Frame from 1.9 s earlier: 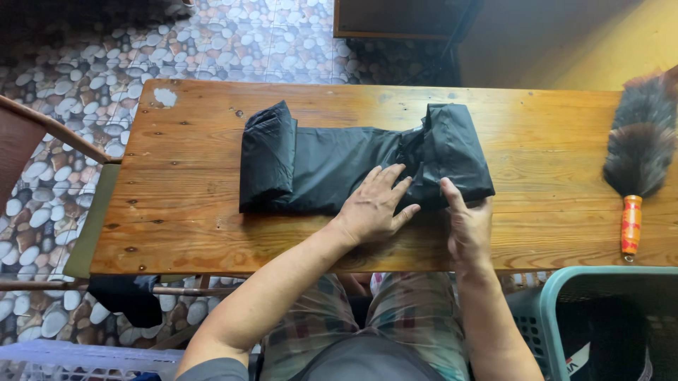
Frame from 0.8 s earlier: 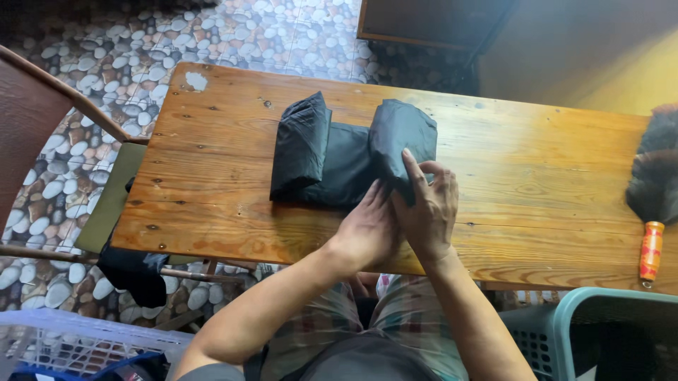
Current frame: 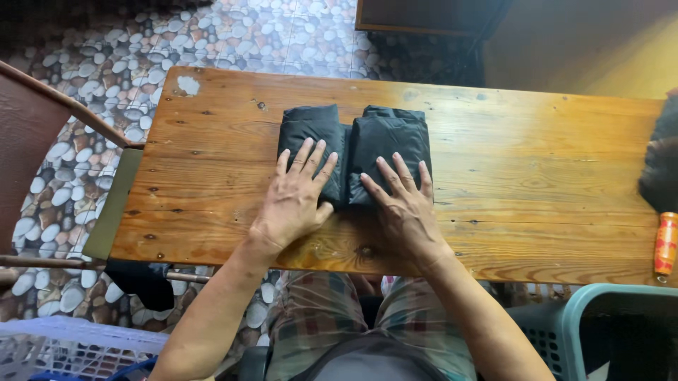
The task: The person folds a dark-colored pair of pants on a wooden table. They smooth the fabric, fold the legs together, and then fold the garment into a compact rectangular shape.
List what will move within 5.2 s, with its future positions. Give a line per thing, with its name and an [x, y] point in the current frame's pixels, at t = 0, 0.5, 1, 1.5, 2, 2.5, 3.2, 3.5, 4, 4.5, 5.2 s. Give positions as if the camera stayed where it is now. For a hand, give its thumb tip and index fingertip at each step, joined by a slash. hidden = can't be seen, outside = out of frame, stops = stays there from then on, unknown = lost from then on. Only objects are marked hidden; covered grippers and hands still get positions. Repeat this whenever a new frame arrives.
dark folded pants: [355, 157] [354, 156] [355, 156] [356, 154] [359, 155] [399, 162] [415, 167] [430, 168] [451, 170] stops
left hand: [326, 205]/[336, 157] [337, 187]/[326, 145] [315, 191]/[307, 138] [324, 204]/[323, 151] [323, 202]/[326, 152] [324, 203]/[326, 153] [338, 211]/[332, 152] [344, 203]/[333, 152] [344, 204]/[335, 154] [344, 209]/[337, 156] [320, 203]/[311, 151]
right hand: [380, 208]/[362, 178] [383, 215]/[364, 179] [384, 215]/[364, 177] [386, 215]/[368, 172] [388, 205]/[381, 162] [494, 172]/[511, 162] [512, 188]/[555, 169] [532, 182]/[550, 177] [580, 191]/[641, 207] [360, 191]/[358, 163] [347, 180]/[345, 164]

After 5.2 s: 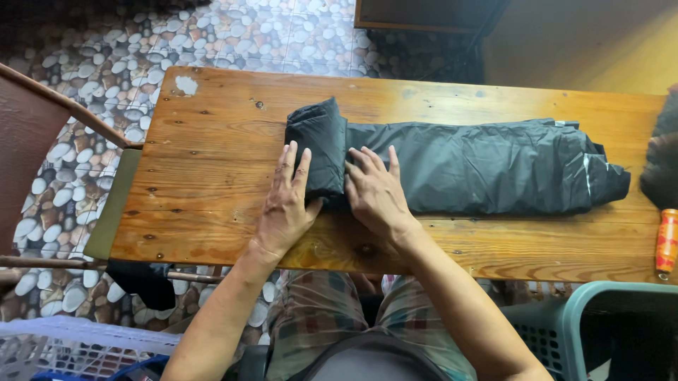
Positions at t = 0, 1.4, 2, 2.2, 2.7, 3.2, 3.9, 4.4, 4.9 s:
dark folded pants: [450, 167] [455, 167] [454, 166] [456, 162] [475, 160] [483, 156] [476, 164] [470, 160] [471, 161]
left hand: [319, 202]/[309, 151] [301, 208]/[301, 156] [319, 183]/[291, 171] [340, 194]/[304, 163] [385, 201]/[391, 157] [373, 206]/[387, 160] [383, 154]/[376, 119] [381, 159]/[374, 127] [382, 160]/[374, 131]
right hand: [347, 179]/[344, 163] [339, 177]/[343, 144] [341, 179]/[344, 153] [347, 177]/[347, 162] [413, 147]/[401, 141] [419, 161]/[427, 139] [398, 164]/[408, 141] [385, 154]/[393, 128] [386, 146]/[394, 128]

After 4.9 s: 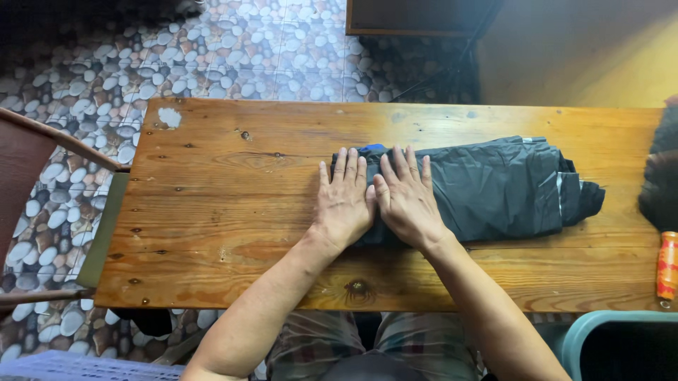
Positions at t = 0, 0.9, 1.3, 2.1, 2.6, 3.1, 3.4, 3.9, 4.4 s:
dark folded pants: [463, 193] [465, 195] [467, 193] [464, 196] [467, 197] [492, 196] [496, 196] [479, 193] [469, 190]
left hand: [372, 191]/[363, 160] [348, 165]/[332, 141] [356, 166]/[341, 161] [362, 170]/[346, 157] [367, 172]/[350, 157] [402, 196]/[387, 183] [396, 212]/[375, 175] [375, 182]/[355, 162] [364, 186]/[338, 145]
right hand: [374, 180]/[383, 158] [368, 176]/[371, 151] [371, 178]/[377, 148] [350, 129]/[355, 127] [359, 128]/[372, 148] [394, 108]/[401, 131] [403, 103]/[406, 128] [367, 125]/[381, 144] [370, 181]/[374, 151]

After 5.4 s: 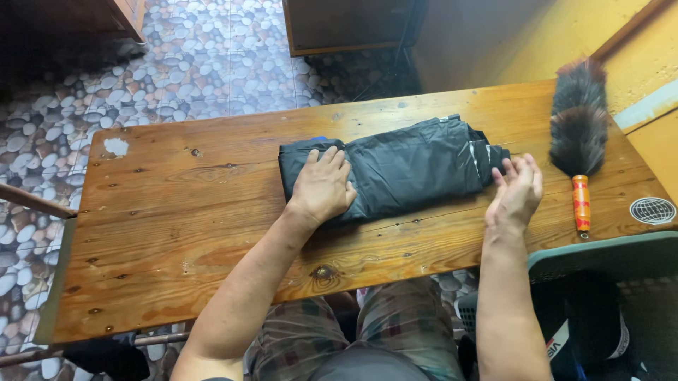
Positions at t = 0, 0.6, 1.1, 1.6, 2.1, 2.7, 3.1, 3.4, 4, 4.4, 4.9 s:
dark folded pants: [392, 171] [390, 173] [395, 168] [397, 166] [394, 169] [360, 179] [358, 184] [358, 187] [356, 172] stops
left hand: [351, 185]/[346, 165] [362, 177]/[360, 153] [388, 166]/[366, 144] [390, 171]/[366, 145] [395, 174]/[394, 156] [361, 148]/[376, 129] [373, 160]/[376, 141] [371, 164]/[375, 144] [363, 178]/[338, 153] [354, 221]/[335, 170] [367, 228]/[347, 175]
right hand: [523, 161]/[526, 156] [470, 185]/[469, 192] [461, 171]/[477, 175] [420, 166]/[440, 160] [424, 175]/[439, 162] [415, 191]/[399, 163] [401, 197]/[390, 183] [370, 165]/[384, 137] [361, 183]/[366, 156] [358, 180]/[363, 155] [361, 184]/[359, 159]

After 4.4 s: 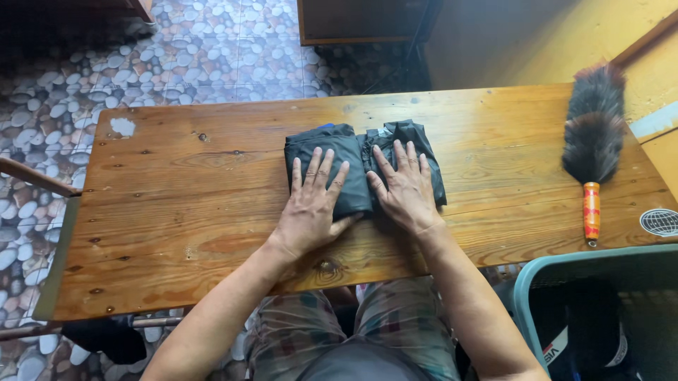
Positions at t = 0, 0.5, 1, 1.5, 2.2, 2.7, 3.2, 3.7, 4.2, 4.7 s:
dark folded pants: [364, 169] [366, 168] [367, 169] [367, 171] [355, 158] [330, 161] [333, 163] [323, 163] stops
left hand: [361, 218]/[345, 164] [375, 225]/[357, 170] [369, 206]/[357, 175] [367, 208]/[355, 176] [361, 202]/[352, 170] [319, 175]/[317, 157] [323, 138]/[323, 146] [317, 140]/[303, 140] [299, 140]/[292, 141] [277, 148]/[279, 139]
right hand: [367, 176]/[374, 150] [370, 180]/[369, 154] [377, 173]/[382, 143] [423, 178]/[437, 176] [362, 195]/[398, 168] [345, 208]/[353, 172] [336, 211]/[342, 174] [323, 218]/[320, 177] [350, 178]/[358, 168] [338, 196]/[357, 160]

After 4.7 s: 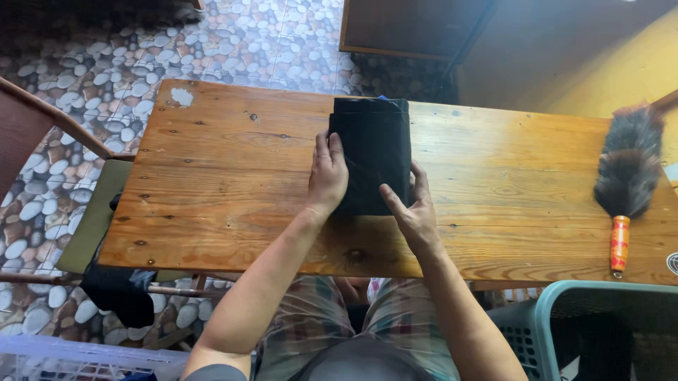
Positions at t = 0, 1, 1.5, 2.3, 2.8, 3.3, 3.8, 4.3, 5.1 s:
dark folded pants: [372, 156] [398, 176] [396, 200] [390, 214] [398, 199] [403, 207] [407, 191] [402, 189] [398, 185]
left hand: [331, 132]/[331, 126] [377, 157]/[366, 154] [392, 173]/[377, 164] [427, 175]/[400, 170] [394, 163]/[375, 167] [397, 161]/[383, 162] [392, 197]/[364, 182] [386, 183]/[344, 148] [405, 168]/[370, 139]
right hand: [383, 185]/[404, 155] [401, 183]/[454, 142] [398, 162]/[412, 152] [425, 147]/[421, 170] [440, 145]/[430, 169] [397, 156]/[399, 165] [417, 138]/[415, 155] [400, 132]/[408, 155] [371, 132]/[386, 154]

